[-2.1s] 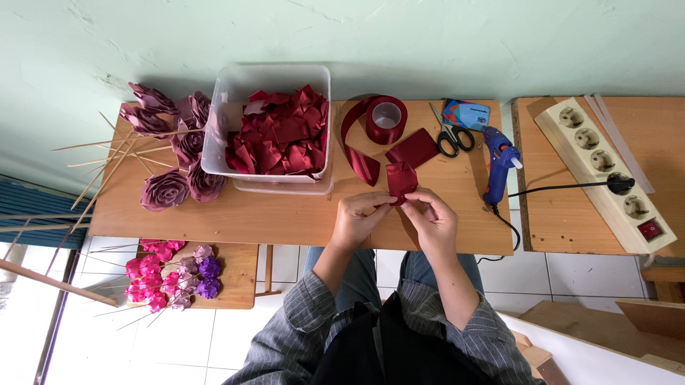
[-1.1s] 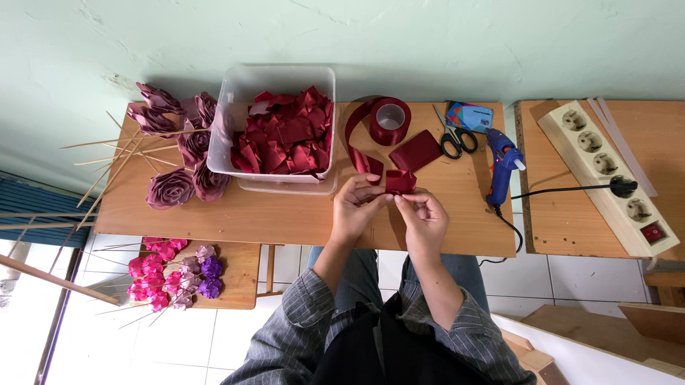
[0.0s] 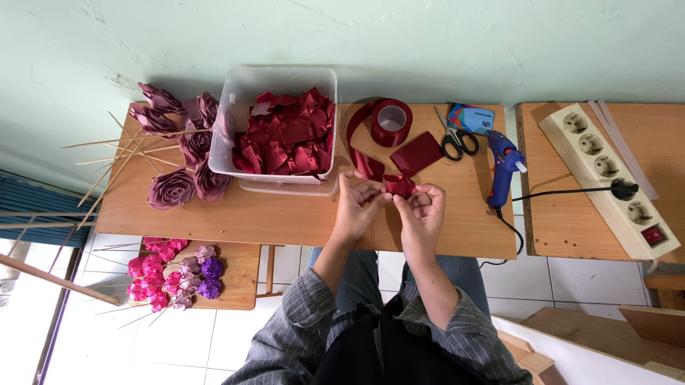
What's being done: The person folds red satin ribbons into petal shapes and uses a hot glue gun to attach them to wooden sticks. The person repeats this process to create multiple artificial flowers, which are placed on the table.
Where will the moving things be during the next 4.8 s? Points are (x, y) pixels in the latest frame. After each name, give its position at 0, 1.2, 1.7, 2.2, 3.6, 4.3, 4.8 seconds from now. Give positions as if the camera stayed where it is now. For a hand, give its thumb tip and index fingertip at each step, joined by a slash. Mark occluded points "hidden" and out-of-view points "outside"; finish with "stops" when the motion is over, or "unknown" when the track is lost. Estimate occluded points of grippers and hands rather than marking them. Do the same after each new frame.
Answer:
red satin ribbon piece: (417, 154) (417, 154) (410, 154) (398, 195) (389, 199) stops
blue hot glue gun: (504, 164) (504, 164) (504, 164) (504, 164) (458, 198) (451, 199) (452, 197)
left hand: (389, 195)/(363, 174) (365, 193)/(366, 174) (369, 182)/(370, 178) (393, 195)/(386, 170) (381, 191)/(379, 185) stops
right hand: (395, 198)/(420, 189) (309, 154)/(316, 138) (395, 167)/(411, 155) (401, 190)/(401, 191) (443, 204)/(452, 212) (441, 200)/(454, 218) (443, 205)/(455, 219)

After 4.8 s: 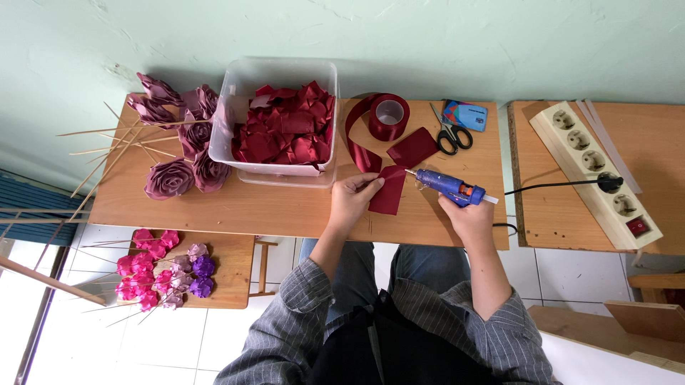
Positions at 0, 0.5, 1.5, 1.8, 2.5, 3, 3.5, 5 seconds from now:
red satin ribbon piece: (389, 189) (384, 182) (380, 177) (376, 172) (377, 176) (381, 192) (396, 181) (399, 166)
blue hot glue gun: (451, 187) (454, 193) (441, 198) (486, 169) (495, 161) stops
left hand: (382, 181)/(379, 175) (373, 174)/(373, 170) (365, 170)/(362, 169) (363, 169)/(359, 168) (365, 172)/(362, 171) (375, 181)/(376, 177) (391, 193)/(382, 172) (393, 192)/(390, 177)
right hand: (442, 195)/(453, 209) (440, 197)/(454, 215) (433, 198)/(450, 213) (471, 175)/(472, 187) (477, 179)/(527, 179) (388, 216)/(385, 206) (403, 203)/(400, 198) (392, 187)/(401, 172)

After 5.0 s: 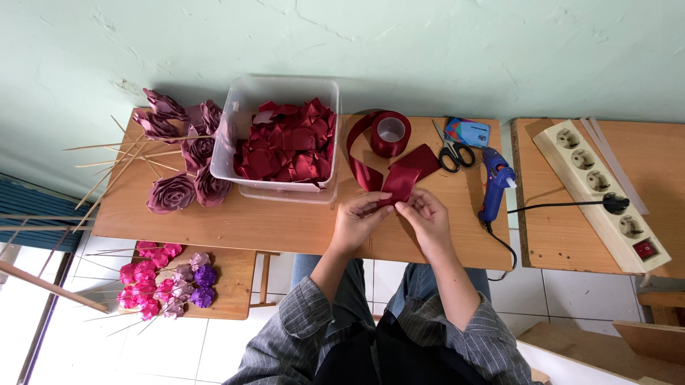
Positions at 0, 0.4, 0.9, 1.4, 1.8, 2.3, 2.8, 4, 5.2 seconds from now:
red satin ribbon piece: (399, 185) (402, 191) (387, 201) (390, 203) (393, 208) (384, 216) (384, 217) (383, 223) (400, 209)
left hand: (393, 211)/(390, 195) (389, 207)/(387, 189) (380, 199)/(379, 193) (389, 200)/(386, 195) (392, 202)/(392, 198) (377, 199)/(381, 209) (376, 198)/(381, 208) (390, 206)/(394, 206) (397, 217)/(387, 182)
right hand: (392, 206)/(400, 191) (394, 206)/(397, 205) (384, 221)/(394, 224) (400, 202)/(404, 190) (403, 202)/(408, 197) (400, 204)/(391, 200) (397, 207)/(385, 203) (388, 220)/(392, 220) (405, 208)/(421, 180)

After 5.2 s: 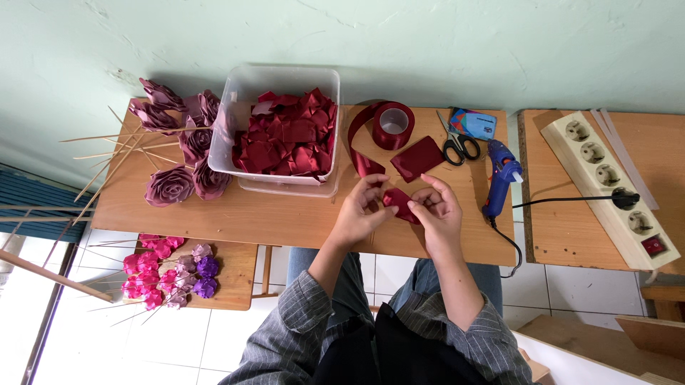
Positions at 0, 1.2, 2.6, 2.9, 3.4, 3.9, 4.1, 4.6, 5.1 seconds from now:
red satin ribbon piece: (401, 205) (396, 197) (395, 199) (394, 198) (395, 197) (395, 197) (395, 198) (388, 188) (386, 188)
blue hot glue gun: (502, 173) (481, 186) (438, 209) (437, 208) (441, 207) (445, 207) (445, 205) (438, 215) (435, 218)
left hand: (398, 213)/(388, 178) (385, 195)/(385, 185) (386, 196)/(387, 188) (385, 196)/(386, 188) (384, 196)/(385, 188) (382, 196)/(384, 188) (382, 196)/(384, 188) (376, 190)/(377, 182) (377, 190)/(377, 182)
right hand: (407, 204)/(423, 175) (465, 203)/(470, 200) (431, 216)/(438, 230) (431, 217)/(440, 230) (434, 218)/(442, 230) (437, 217)/(445, 230) (442, 217)/(447, 229) (429, 222)/(440, 234) (428, 222)/(440, 235)

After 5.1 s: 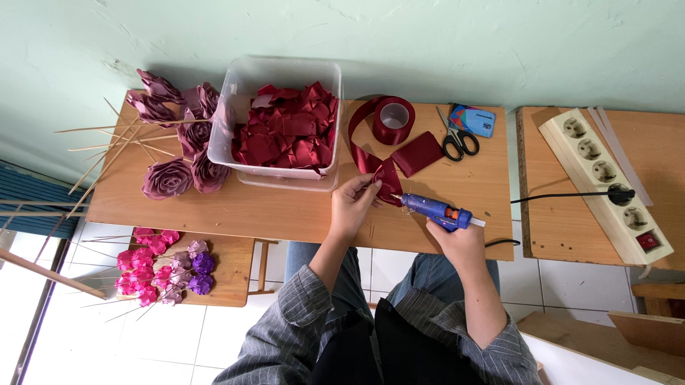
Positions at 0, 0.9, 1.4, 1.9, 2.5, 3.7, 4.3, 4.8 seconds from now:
blue hot glue gun: (436, 212) (441, 208) (454, 199) (503, 167) stops
left hand: (379, 184)/(378, 176) (373, 181)/(373, 174) (373, 181)/(373, 175) (373, 182)/(373, 176) (377, 183)/(377, 175) (398, 200)/(397, 192) (395, 196)/(390, 191) (387, 191)/(381, 186)
right hand: (428, 216)/(441, 229) (435, 217)/(444, 232) (437, 209)/(446, 218) (489, 173)/(501, 172) (413, 209)/(451, 180) (406, 202)/(416, 184) (398, 197)/(405, 193) (393, 190)/(402, 191)

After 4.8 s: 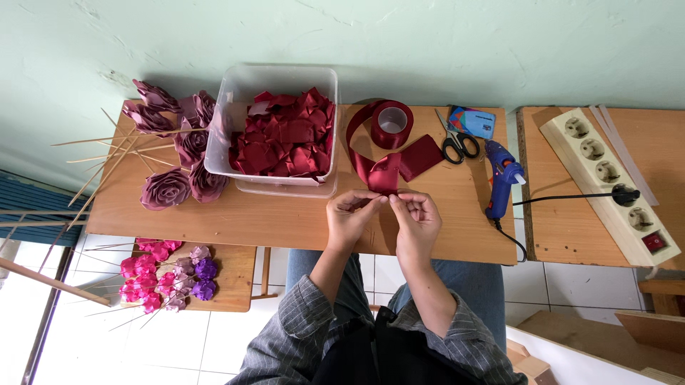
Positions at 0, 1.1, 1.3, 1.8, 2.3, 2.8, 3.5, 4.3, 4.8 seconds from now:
red satin ribbon piece: (384, 175) (388, 178) (390, 178) (393, 181) (409, 215) (397, 184) (389, 183) (401, 183) (395, 184)
left hand: (385, 198)/(379, 194) (386, 198)/(357, 172) (386, 197)/(356, 164) (384, 197)/(356, 168) (392, 227)/(384, 177) (386, 214)/(372, 163) (386, 203)/(387, 200) (388, 206)/(386, 199) (386, 204)/(381, 197)
right hand: (391, 197)/(401, 198) (391, 197)/(412, 181) (394, 197)/(415, 179) (402, 201)/(422, 184) (482, 191)/(403, 195) (482, 196)/(407, 176) (407, 206)/(408, 183) (398, 206)/(402, 203) (389, 205)/(395, 204)

